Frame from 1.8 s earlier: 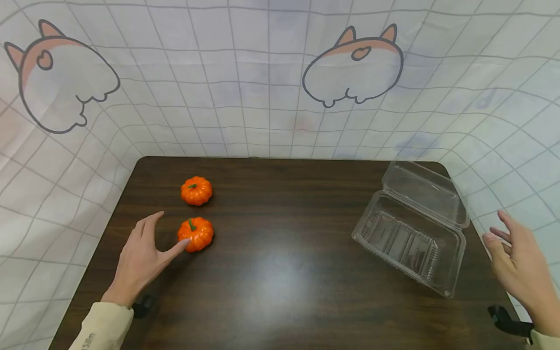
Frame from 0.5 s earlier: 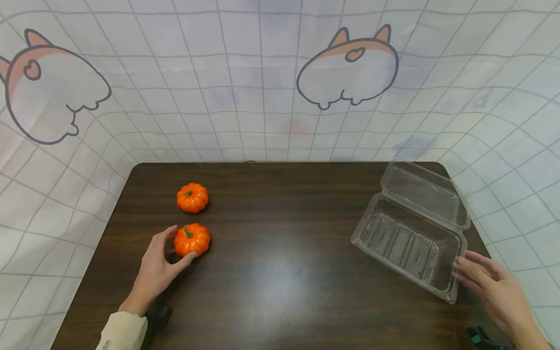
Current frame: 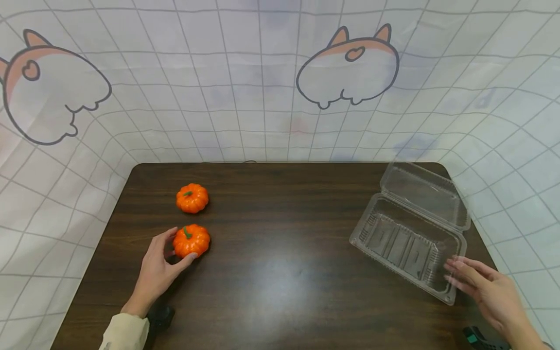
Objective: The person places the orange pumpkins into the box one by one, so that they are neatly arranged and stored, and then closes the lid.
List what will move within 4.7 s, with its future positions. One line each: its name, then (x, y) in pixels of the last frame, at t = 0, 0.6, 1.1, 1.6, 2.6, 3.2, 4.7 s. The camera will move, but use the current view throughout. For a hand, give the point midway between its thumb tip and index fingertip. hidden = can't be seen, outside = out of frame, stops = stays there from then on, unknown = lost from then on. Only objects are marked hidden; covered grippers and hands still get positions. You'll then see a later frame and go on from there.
small orange pumpkin: (192, 241) (192, 241) (192, 239) (195, 238) (205, 235) (216, 233) hidden
clear plastic clamshell box: (413, 230) (411, 231) (405, 231) (395, 232) (363, 233) (348, 232) hidden
left hand: (190, 238) (192, 238) (192, 236) (195, 235) (204, 233) (215, 232) unknown
right hand: (447, 257) (445, 255) (441, 254) (431, 251) (401, 246) (387, 243) unknown

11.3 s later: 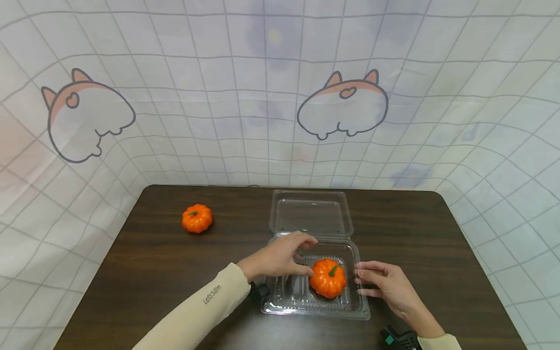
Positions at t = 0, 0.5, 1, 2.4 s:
left hand: (313, 254) (293, 238) (268, 220) unknown

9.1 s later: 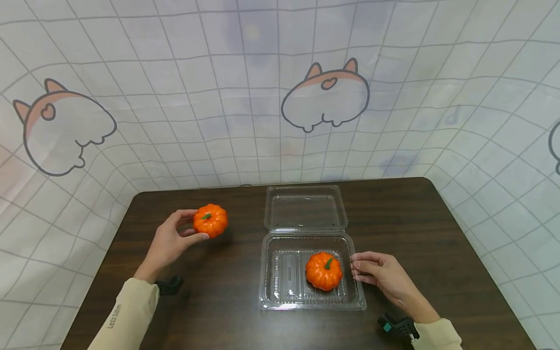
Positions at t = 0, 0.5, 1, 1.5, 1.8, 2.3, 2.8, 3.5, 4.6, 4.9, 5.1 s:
small orange pumpkin: (210, 221) (218, 223) (231, 225) (247, 233) (255, 239) (269, 248) (282, 258) (291, 267) (294, 276) (293, 284) (294, 285)
left hand: (206, 222) (213, 223) (226, 227) (240, 234) (249, 239) (261, 247) (275, 256) (285, 261) (288, 267) (289, 272) (290, 272)

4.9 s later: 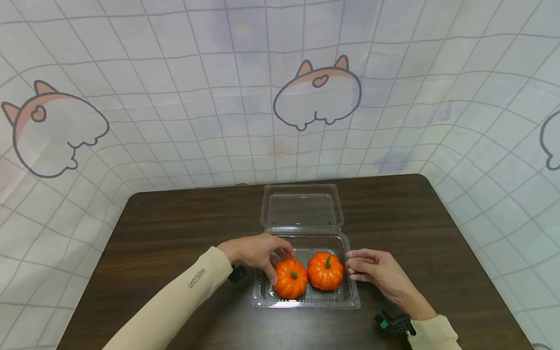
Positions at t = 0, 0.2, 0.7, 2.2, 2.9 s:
left hand: (285, 267) (286, 267) (284, 259) (254, 211) unknown

